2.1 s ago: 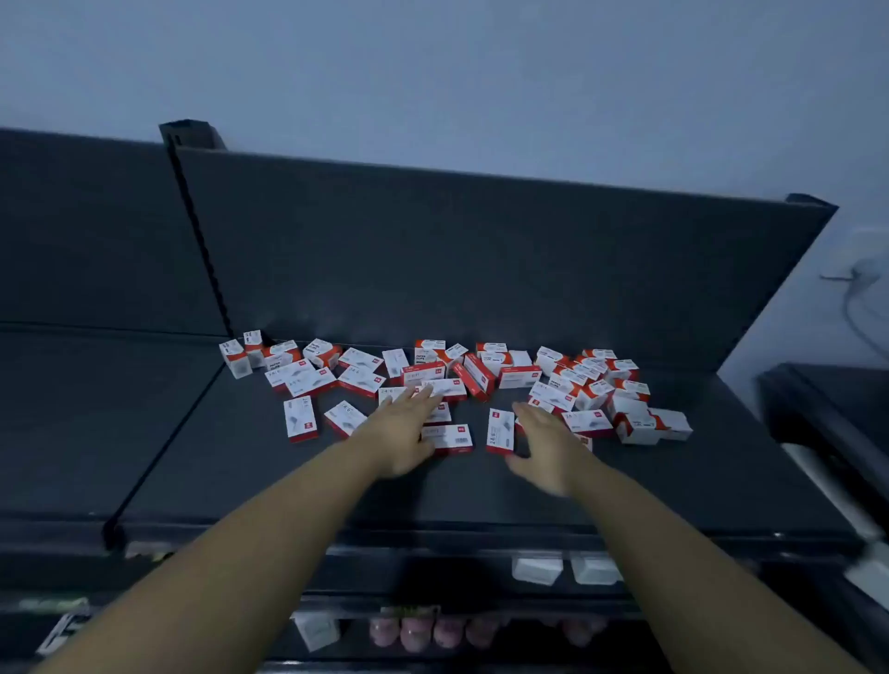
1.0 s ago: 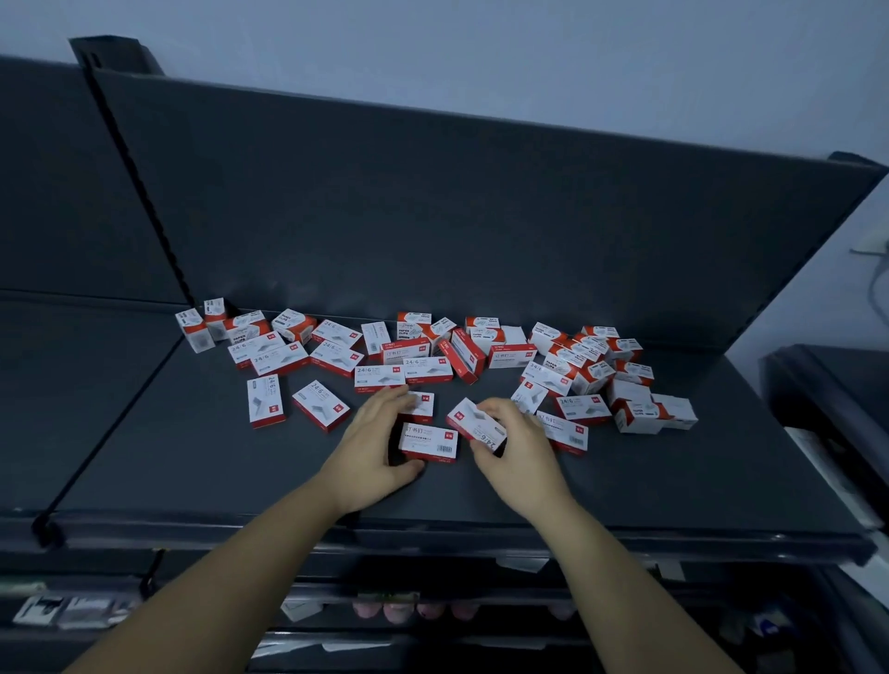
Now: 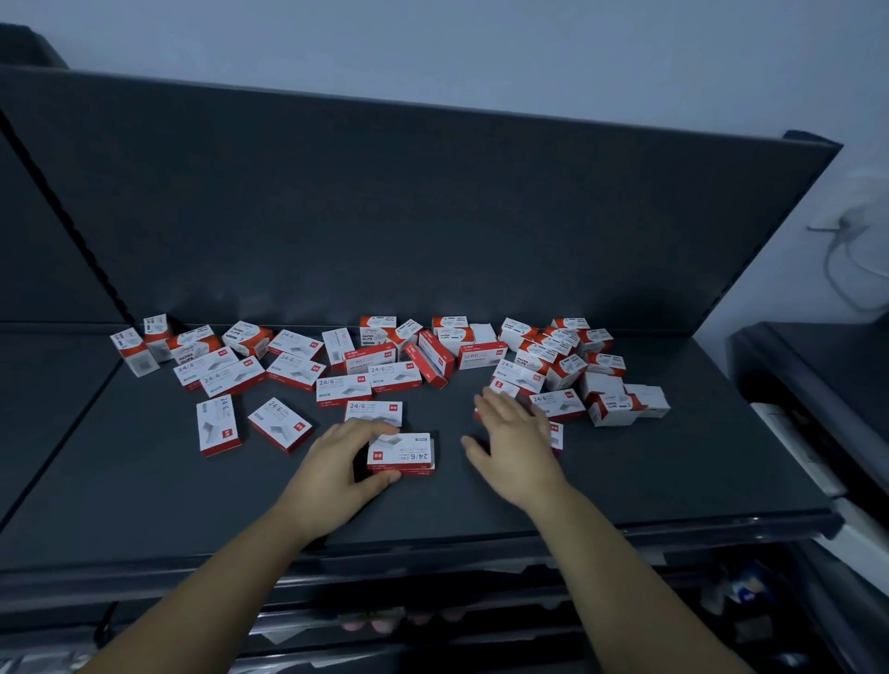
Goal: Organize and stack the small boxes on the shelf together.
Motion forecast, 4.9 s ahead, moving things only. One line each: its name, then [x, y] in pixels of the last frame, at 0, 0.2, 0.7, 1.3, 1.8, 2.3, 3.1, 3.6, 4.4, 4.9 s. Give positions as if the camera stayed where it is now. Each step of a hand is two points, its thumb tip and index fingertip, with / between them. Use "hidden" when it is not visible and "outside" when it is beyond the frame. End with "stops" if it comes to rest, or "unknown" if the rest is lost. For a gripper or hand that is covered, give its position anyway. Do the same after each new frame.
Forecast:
white and red staple box: [401, 467] [400, 465] [401, 464] [403, 465] [410, 466] [380, 481] outside outside outside outside
white and red staple box: [400, 449] [399, 449] [398, 447] [401, 449] [402, 449] [369, 467] outside outside outside outside
white and red staple box: [500, 395] [465, 423] [464, 435] [452, 433] [460, 445] [427, 452] [56, 525] outside outside outside
white and red staple box: [551, 435] [551, 435] [527, 429] [465, 428] [464, 434] [429, 442] outside outside outside outside
left hand: [393, 473]/[397, 431] [392, 473]/[395, 430] [397, 475]/[397, 432] [401, 469]/[406, 430] [403, 458]/[402, 411] [380, 484]/[363, 456] outside outside outside outside
right hand: [467, 428]/[474, 390] [453, 457]/[445, 431] [527, 442]/[516, 404] [451, 436]/[460, 400] [460, 451]/[457, 399] [427, 463]/[411, 419] [13, 562]/[1, 507] outside outside outside

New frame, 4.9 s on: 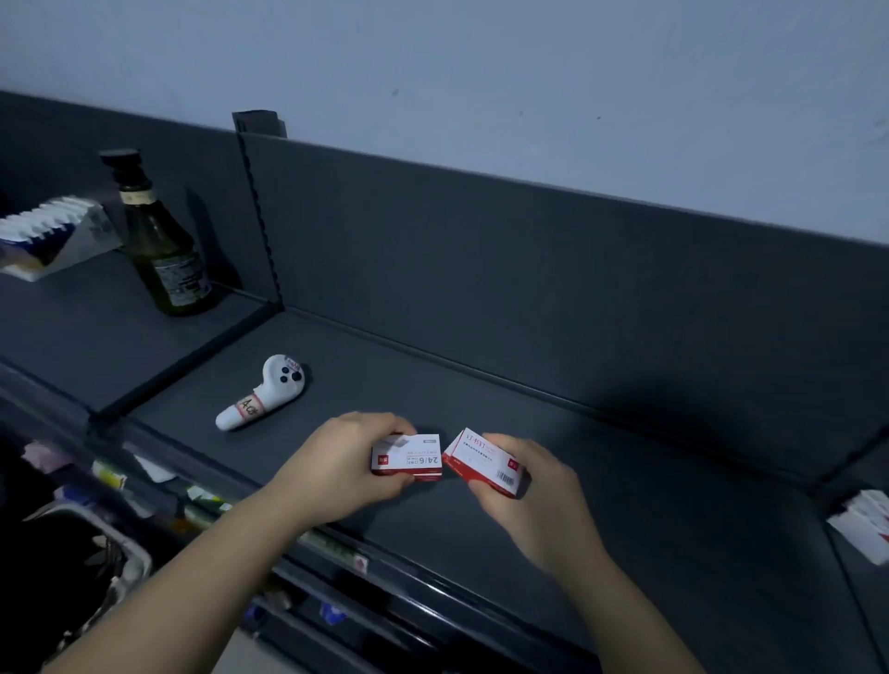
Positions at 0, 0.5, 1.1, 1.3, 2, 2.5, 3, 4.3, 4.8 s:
white and red staple box: [413, 475] [396, 449] [390, 427] [389, 409] [392, 380] [402, 376] [406, 376] [396, 376] [396, 376]
white and red staple box: [406, 453] [390, 427] [383, 407] [382, 389] [387, 363] [397, 360] [402, 361] [394, 357] [394, 357]
white and red staple box: [476, 470] [452, 456] [446, 438] [439, 425] [432, 399] [441, 391] [447, 392] stops
white and red staple box: [486, 460] [458, 447] [451, 429] [444, 416] [437, 390] [447, 384] [452, 384] stops
left hand: [413, 477]/[416, 445] [388, 450]/[403, 424] [384, 429]/[391, 403] [383, 408]/[387, 386] [386, 380]/[389, 358] [398, 375]/[397, 355] [403, 374]/[402, 357] [352, 352]/[365, 337] [354, 341]/[374, 337]
right hand: [473, 481]/[475, 449] [441, 465]/[452, 429] [438, 448]/[451, 419] [431, 433]/[446, 407] [426, 404]/[441, 389] [438, 392]/[454, 379] [445, 395]/[461, 378] [447, 387]/[475, 366] [487, 421]/[519, 405]

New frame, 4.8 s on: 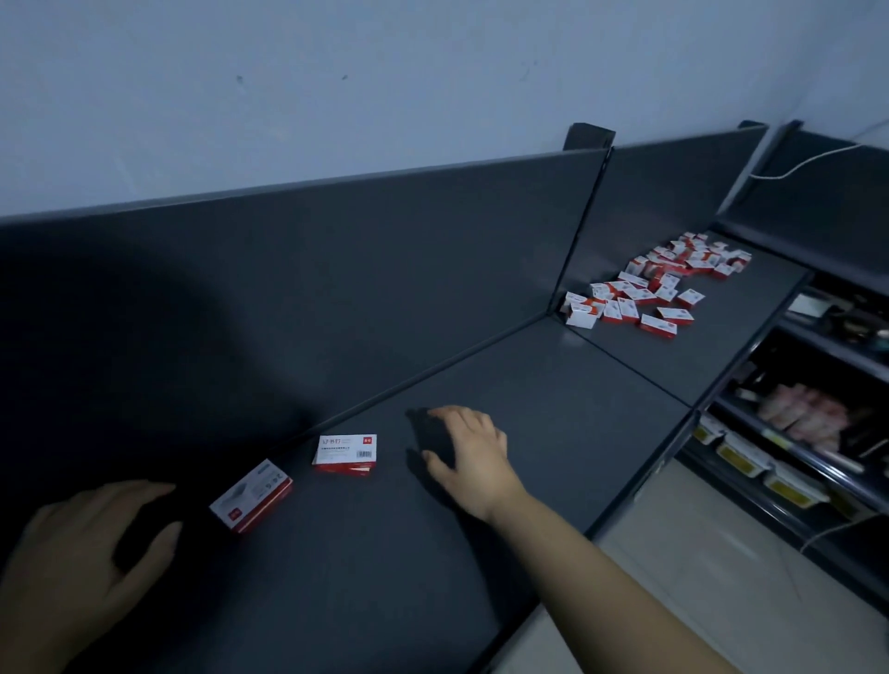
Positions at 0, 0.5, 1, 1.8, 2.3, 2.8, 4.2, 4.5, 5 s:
white and red staple box: hidden hidden hidden [677, 291] [677, 291] hidden [663, 285] stops
left hand: [159, 541]/[163, 506] [407, 439]/[401, 415] [575, 381]/[551, 357] [673, 334]/[662, 313] [694, 301]/[689, 282] [721, 290]/[711, 273] [693, 280]/[673, 275] [687, 282]/[668, 279] [682, 277]/[670, 275]
right hand: [427, 447]/[431, 408] [512, 431]/[512, 392] [629, 401]/[623, 365] [719, 357]/[713, 329] [731, 320]/[727, 297] [755, 306]/[747, 286] [731, 277]/[719, 259] [727, 278]/[712, 264] [724, 286]/[710, 276]

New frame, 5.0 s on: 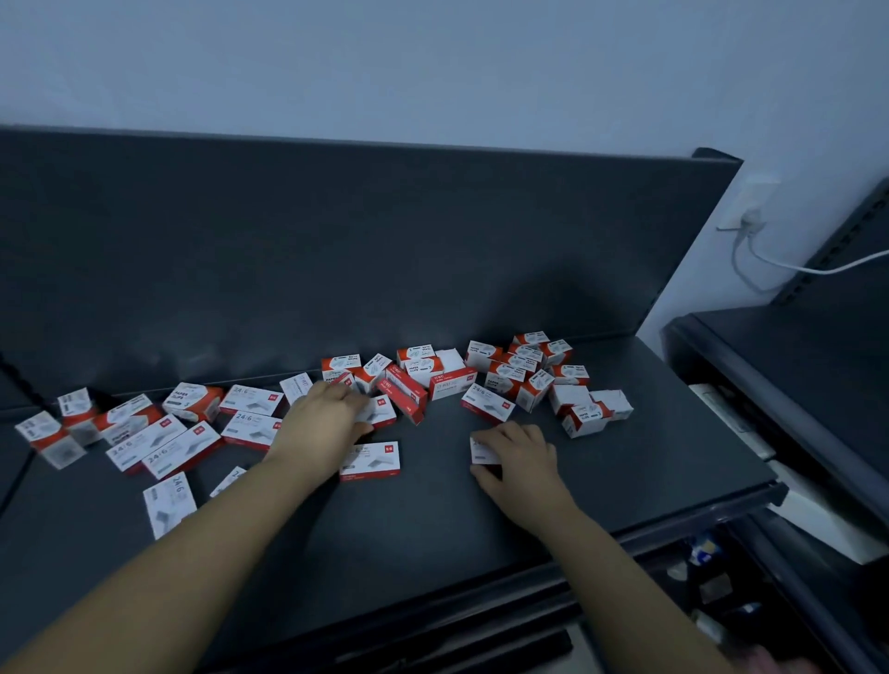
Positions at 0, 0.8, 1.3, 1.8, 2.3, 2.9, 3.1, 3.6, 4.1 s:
white and red staple box: [492, 450] [468, 456] [468, 456] [468, 456] [460, 459] [466, 453] [465, 451] [457, 453] [456, 456]
white and red staple box: [488, 403] [481, 400] [476, 400] [471, 443] [463, 441] [471, 439] [476, 440] [465, 444] [460, 441]
white and red staple box: [369, 460] [375, 468] [373, 467] [372, 467] [388, 464] [399, 461] [396, 462] [393, 462] [378, 449]
white and red staple box: [371, 414] [372, 450] [367, 447] [366, 448] [382, 446] [393, 445] [390, 444] [385, 446] [367, 430]
left hand: [371, 417]/[366, 405] [376, 467]/[378, 434] [375, 467]/[376, 432] [377, 468]/[378, 435] [392, 458]/[390, 417] [406, 458]/[405, 427] [402, 457]/[406, 425] [401, 457]/[405, 423] [377, 442]/[372, 400]
right hand: [472, 459]/[471, 428] [482, 406]/[479, 383] [484, 410]/[476, 381] [475, 460]/[458, 424] [462, 463]/[452, 421] [455, 455]/[454, 419] [462, 456]/[455, 417] [442, 458]/[442, 423] [433, 438]/[440, 407]

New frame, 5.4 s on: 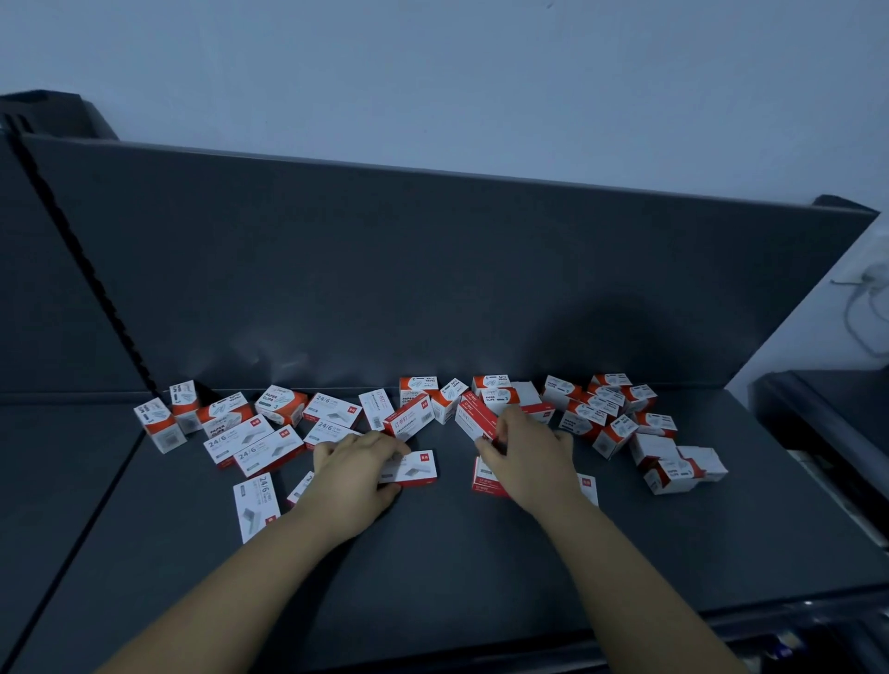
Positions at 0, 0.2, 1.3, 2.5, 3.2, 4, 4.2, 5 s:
white and red staple box: [492, 488] [492, 488] [492, 488] [492, 488] [492, 488] [492, 488] [492, 488] [530, 492]
white and red staple box: [492, 472] [492, 472] [492, 472] [492, 472] [492, 472] [492, 472] [492, 472] [535, 474]
white and red staple box: [408, 467] [407, 467] [413, 486] [420, 486] stops
white and red staple box: [475, 421] [472, 423] [414, 469] stops
white and red staple box: [482, 409] [482, 409] [482, 409] [485, 399] [483, 440] [430, 534] [432, 533] [438, 531]
white and red staple box: [408, 417] [408, 417] [408, 417] [432, 438] [461, 457] [428, 554] [430, 554] [434, 551]
left hand: [401, 475]/[412, 441] [400, 478]/[408, 437] [408, 484]/[416, 440] [408, 443]/[423, 430] [440, 471]/[435, 400] [418, 562]/[430, 523] [422, 555]/[432, 516] [505, 491]/[519, 443]
right hand: [478, 432]/[497, 429] [480, 430]/[494, 415] [420, 482]/[421, 441] [509, 398]/[501, 391] [498, 434]/[485, 436] [452, 519]/[439, 510] [452, 518]/[444, 513] [558, 502]/[554, 451]

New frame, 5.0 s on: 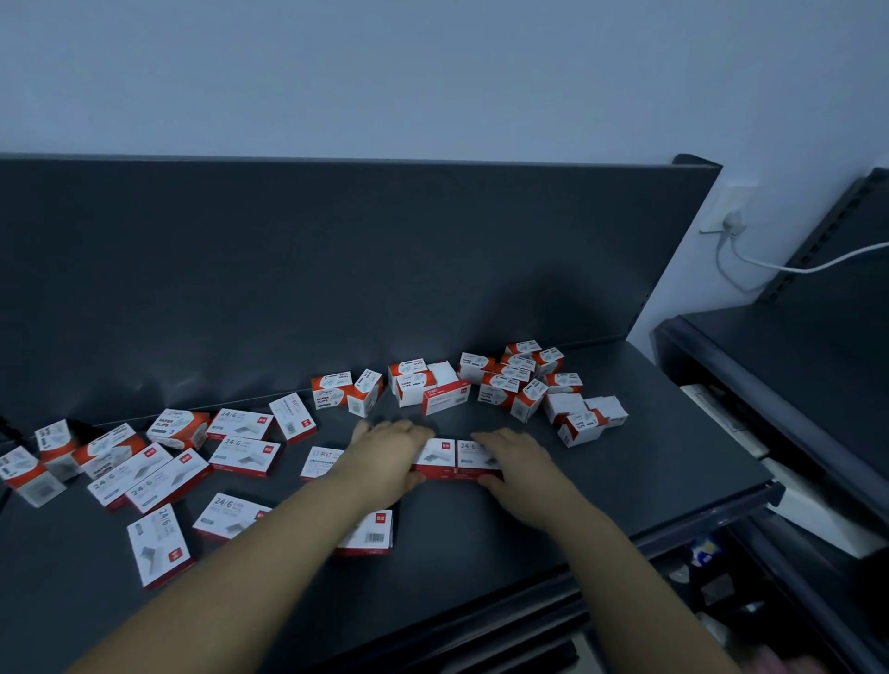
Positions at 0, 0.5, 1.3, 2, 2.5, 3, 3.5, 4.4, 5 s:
white and red staple box: [478, 471] [479, 461] [320, 484] outside outside outside outside outside outside
white and red staple box: [481, 454] [489, 447] [257, 515] outside outside hidden hidden hidden hidden
white and red staple box: [432, 470] [426, 461] [242, 502] outside outside outside outside outside outside
white and red staple box: [431, 452] [426, 443] [221, 492] outside outside outside hidden hidden hidden
left hand: [426, 472]/[436, 423] [421, 455]/[429, 413] [238, 498]/[247, 443] outside outside outside outside outside outside
right hand: [478, 472]/[471, 424] [475, 463]/[472, 414] [316, 492]/[301, 436] outside outside outside outside outside outside

